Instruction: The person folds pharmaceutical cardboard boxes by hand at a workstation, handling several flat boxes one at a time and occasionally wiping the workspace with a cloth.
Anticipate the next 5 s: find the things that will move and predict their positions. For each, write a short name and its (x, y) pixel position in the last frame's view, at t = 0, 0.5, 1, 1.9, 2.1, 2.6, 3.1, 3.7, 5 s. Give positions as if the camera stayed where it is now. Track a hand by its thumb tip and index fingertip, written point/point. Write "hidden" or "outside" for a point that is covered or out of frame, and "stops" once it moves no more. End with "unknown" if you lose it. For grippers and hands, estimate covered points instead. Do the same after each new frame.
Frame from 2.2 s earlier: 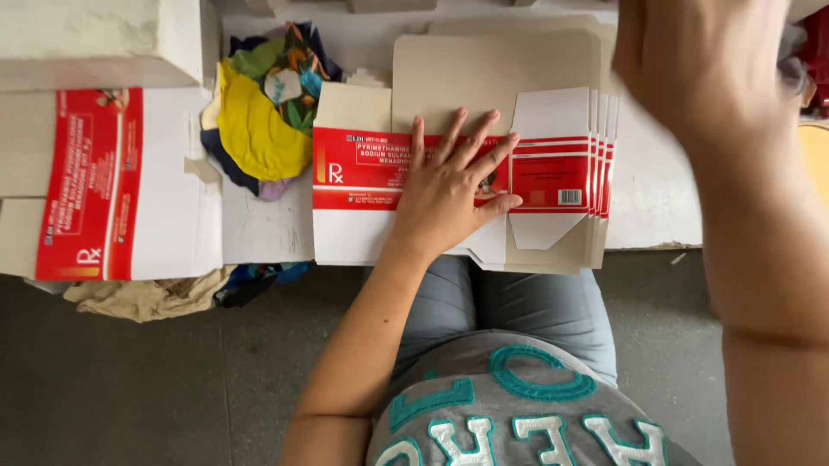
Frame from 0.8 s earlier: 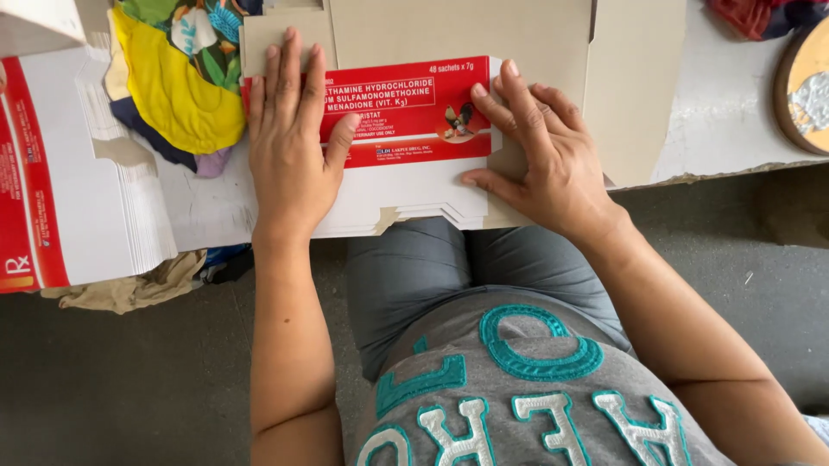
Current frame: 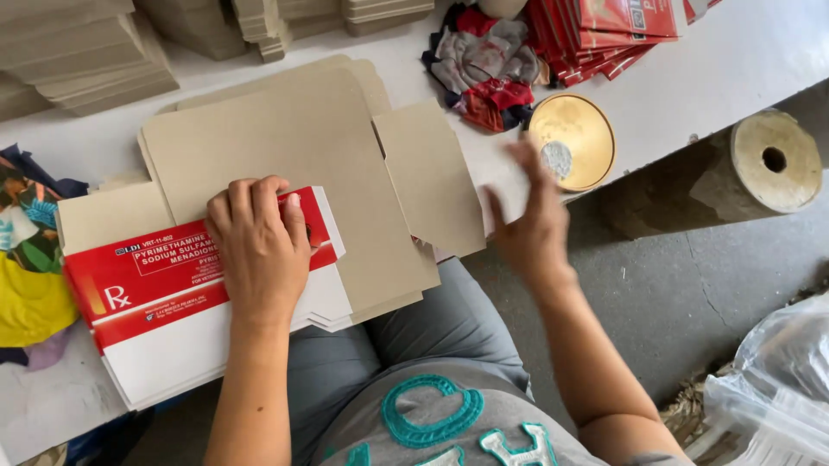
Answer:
red and white medicine carton: (259, 217) (255, 219) (249, 226) (246, 231) (247, 231) (246, 233) (242, 235) (247, 230) (258, 220)
multicolored cloth with yellow, floral and gray patches: (29, 265) (29, 265) (29, 265) (29, 265) (29, 265) (29, 265) (29, 265) (29, 265) (3, 233)
left hand: (295, 198)/(283, 189) (290, 195)/(277, 192) (295, 199)/(283, 192) (297, 205)/(281, 196) (296, 204)/(282, 197) (294, 205)/(282, 198) (293, 206)/(278, 198) (296, 229)/(277, 197) (57, 241)/(10, 216)
right hand: (483, 197)/(518, 148) (545, 183)/(559, 157) (340, 252)/(317, 201) (350, 312)/(330, 265) (351, 316)/(332, 267) (353, 297)/(336, 251) (336, 249)/(321, 204) (359, 231)/(354, 161) (346, 232)/(333, 171)

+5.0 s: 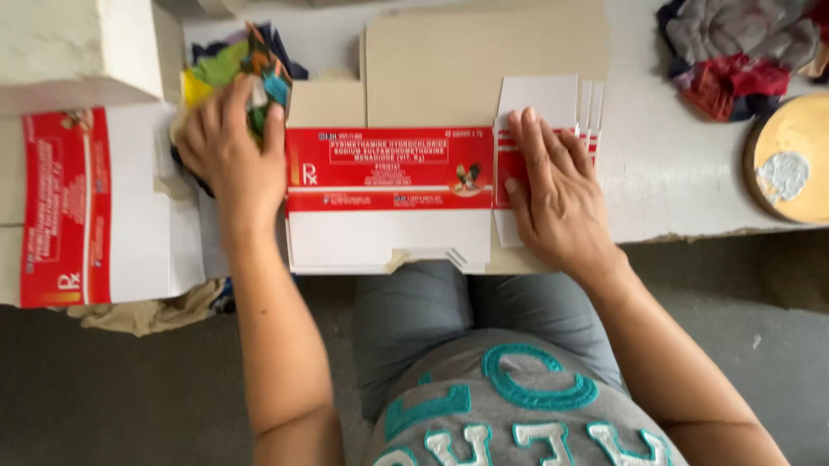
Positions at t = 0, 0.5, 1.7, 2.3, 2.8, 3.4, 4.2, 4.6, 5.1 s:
multicolored cloth with yellow, floral and gray patches: (236, 97) (426, 164) (444, 233) (436, 208) (443, 211) (445, 183) (235, 128) stops
left hand: (277, 113)/(257, 81) (436, 159)/(425, 128) (484, 257)/(486, 176) (472, 226)/(497, 174) (487, 197)/(474, 165) (474, 155)/(477, 121) (406, 137)/(392, 94) (413, 157)/(391, 120) (418, 174)/(398, 135)
right hand: (512, 180)/(530, 113) (512, 182)/(530, 113) (517, 181)/(527, 114) (514, 179)/(529, 112) (509, 179)/(525, 114) (508, 178)/(522, 113) (466, 234)/(529, 112) (474, 232)/(527, 116) (486, 210)/(535, 80)

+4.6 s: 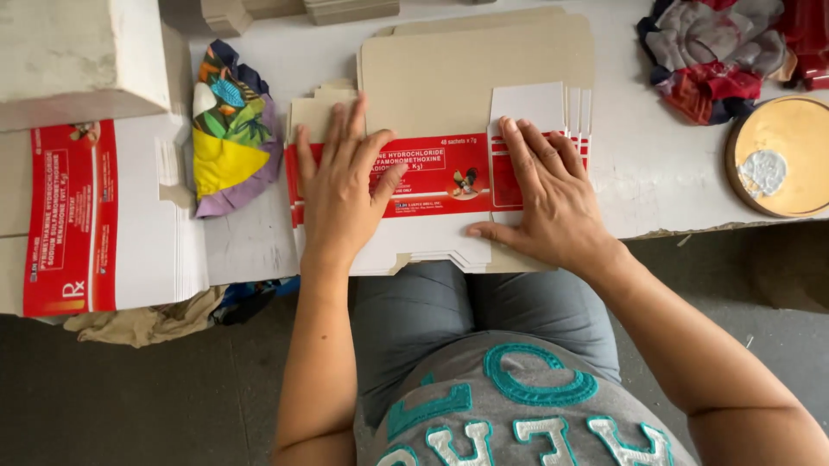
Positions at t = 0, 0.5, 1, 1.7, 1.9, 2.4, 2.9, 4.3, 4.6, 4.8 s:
red and white medicine carton: (433, 151) (429, 162) (409, 178) hidden hidden hidden hidden hidden hidden hidden
red and white medicine carton: hidden hidden hidden (425, 151) (425, 149) (419, 148) (429, 140) (404, 153) stops
left hand: (406, 166)/(383, 131) (411, 183)/(390, 146) (251, 167)/(229, 119) (382, 165)/(363, 137) (387, 169)/(363, 139) (425, 156)/(422, 113) (465, 141)/(451, 125) (456, 144)/(440, 123) (456, 146)/(439, 126) (456, 147)/(439, 132)
right hand: (468, 238)/(516, 123) (479, 216)/(521, 89) (550, 32)/(534, 12) (476, 220)/(503, 132) (473, 231)/(507, 132) (465, 231)/(495, 140) (705, 192)/(785, 153) (455, 199)/(469, 133) (463, 248)/(475, 185) (466, 271)/(474, 206)

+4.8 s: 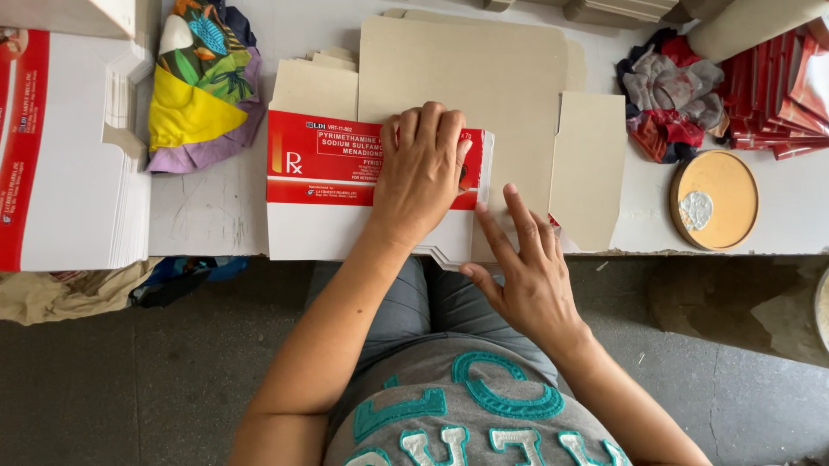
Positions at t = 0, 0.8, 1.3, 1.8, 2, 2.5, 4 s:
red and white medicine carton: (414, 142) (418, 143) (424, 141) (424, 140) (425, 140) (425, 133) (436, 146)
multicolored cloth with yellow, floral and gray patches: (203, 93) (203, 93) (203, 93) (203, 93) (203, 93) (203, 93) (459, 200)
left hand: (470, 142)/(456, 124) (468, 140)/(456, 123) (460, 142)/(455, 127) (461, 143)/(461, 126) (467, 142)/(461, 124) (471, 136)/(460, 119) (492, 189)/(482, 122)
right hand: (461, 269)/(482, 204) (491, 259)/(526, 194) (585, 188)/(643, 123) (493, 176)/(504, 119) (467, 201)/(519, 115) (454, 225)/(523, 108) (508, 173)/(545, 108)

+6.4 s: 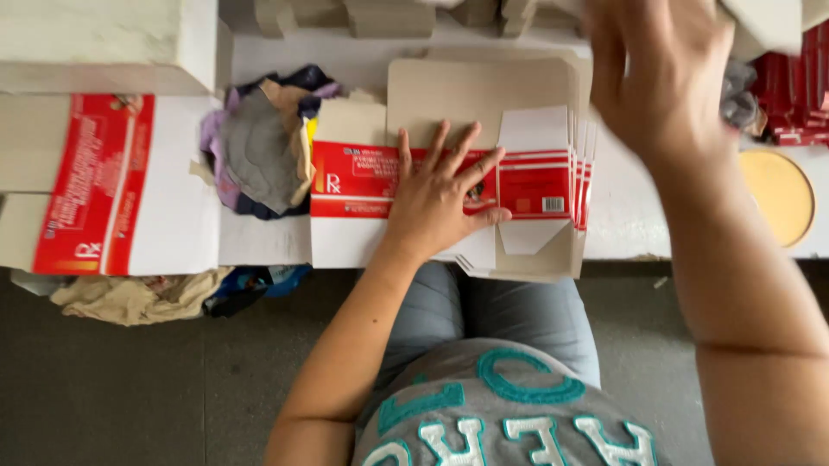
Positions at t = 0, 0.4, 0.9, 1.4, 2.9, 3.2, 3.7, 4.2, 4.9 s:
red and white medicine carton: hidden (451, 149) (464, 148) (468, 149) (468, 143) (464, 150) (451, 152) stops
left hand: (514, 221)/(505, 147) (404, 166)/(396, 117) (398, 149)/(386, 111) (414, 173)/(397, 123) (509, 144)/(495, 126) (509, 145)/(495, 130) (500, 149)/(489, 126) (501, 150)/(488, 134) (500, 148)/(485, 134)

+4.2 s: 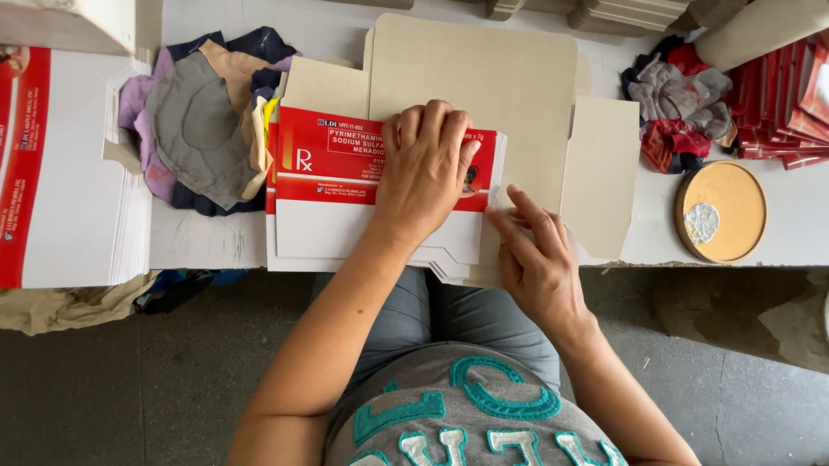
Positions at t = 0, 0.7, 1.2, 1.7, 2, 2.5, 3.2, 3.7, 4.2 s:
left hand: (477, 144)/(464, 125) (476, 142)/(461, 125) (474, 142)/(459, 120) (473, 144)/(458, 126) (465, 141)/(461, 124) (468, 140)/(464, 126) (483, 152)/(463, 123) (485, 156)/(464, 125) (498, 175)/(470, 132)
right hand: (514, 237)/(496, 208) (518, 201)/(506, 164) (526, 192)/(511, 166) (538, 239)/(518, 217) (615, 204)/(663, 154) (504, 179)/(524, 122) (453, 230)/(528, 113) (454, 236)/(530, 116) (506, 185)/(537, 117)

